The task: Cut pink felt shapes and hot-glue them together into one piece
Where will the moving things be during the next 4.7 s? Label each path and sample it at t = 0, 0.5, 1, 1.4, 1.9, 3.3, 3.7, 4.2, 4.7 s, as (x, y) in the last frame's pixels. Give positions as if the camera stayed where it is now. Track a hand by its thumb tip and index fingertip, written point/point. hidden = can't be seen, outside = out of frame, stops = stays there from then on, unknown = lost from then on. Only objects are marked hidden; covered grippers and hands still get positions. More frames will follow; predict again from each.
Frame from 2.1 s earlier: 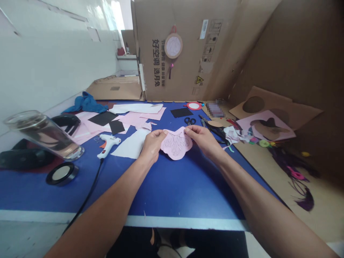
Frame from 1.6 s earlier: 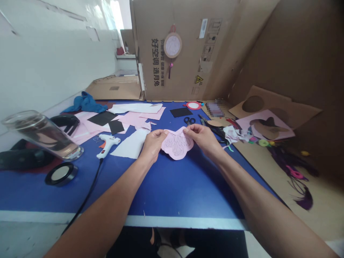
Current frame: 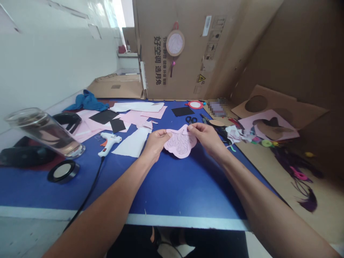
right hand: (186, 127)/(187, 132) (183, 132)/(187, 134) (185, 133)/(188, 134) (187, 133)/(188, 133) (187, 132)/(188, 133) (181, 134)/(184, 136) (181, 135)/(184, 136) (180, 135)/(183, 137) (182, 133)/(185, 135)

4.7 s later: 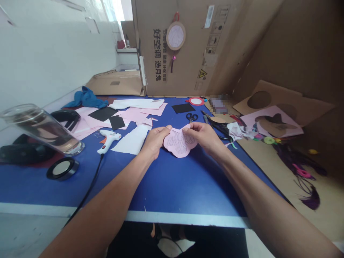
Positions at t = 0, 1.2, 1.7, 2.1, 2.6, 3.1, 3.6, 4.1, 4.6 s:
pink layered felt cutout with drawn pattern: (180, 142) (179, 143) (178, 141) (176, 140) (175, 138) (173, 136) stops
left hand: (173, 125)/(171, 135) (177, 132)/(176, 134) (176, 130)/(173, 132) (174, 129)/(172, 131) (171, 128)/(169, 131) (168, 126)/(167, 128) (167, 126)/(166, 128) (168, 125)/(165, 127) (165, 120)/(165, 126)

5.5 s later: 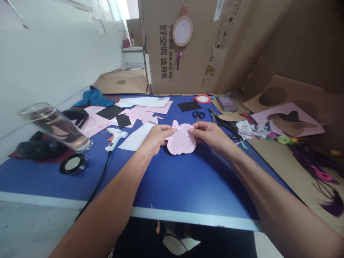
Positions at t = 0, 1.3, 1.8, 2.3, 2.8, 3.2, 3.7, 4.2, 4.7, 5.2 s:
pink layered felt cutout with drawn pattern: (181, 139) (182, 140) (180, 143) (182, 146) (185, 139) (185, 138) (185, 138) (184, 141) (183, 141) (181, 143)
left hand: (177, 129)/(175, 131) (181, 129)/(176, 132) (183, 132)/(178, 134) (185, 134)/(180, 136) (182, 128)/(180, 130) (181, 132)/(181, 131) (178, 129)/(178, 124) (182, 132)/(180, 130) (182, 132)/(179, 132) (181, 131)/(178, 133)
right hand: (187, 132)/(192, 133) (192, 128)/(183, 122) (190, 131)/(181, 131) (185, 133)/(187, 138) (189, 127)/(193, 131) (189, 128)/(192, 132) (189, 127)/(193, 132) (188, 129)/(191, 133) (186, 130)/(189, 134) (185, 133)/(187, 134)

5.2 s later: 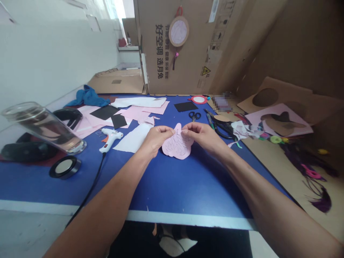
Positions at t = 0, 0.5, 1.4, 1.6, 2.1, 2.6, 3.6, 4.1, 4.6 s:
left hand: (177, 132)/(175, 134) (176, 130)/(173, 133) (174, 129)/(172, 132) (173, 127)/(171, 131) (173, 127)/(169, 131) (174, 128)/(169, 132) (174, 124)/(169, 133) (176, 126)/(170, 135) (176, 131)/(174, 134)

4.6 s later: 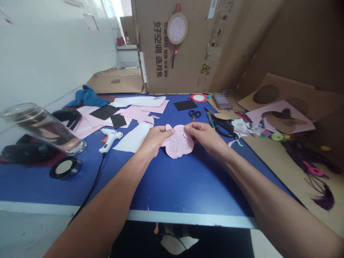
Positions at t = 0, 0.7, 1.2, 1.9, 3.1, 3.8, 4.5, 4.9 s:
pink layered felt cutout with drawn pattern: (178, 141) (177, 138) (175, 135) (172, 133) (178, 138) (177, 137) (179, 141) (181, 141)
left hand: (176, 130)/(174, 133) (174, 127)/(173, 130) (171, 126)/(170, 128) (168, 123)/(167, 125) (175, 127)/(174, 130) (175, 127)/(173, 130) (179, 130)/(176, 133) (178, 123)/(173, 134)

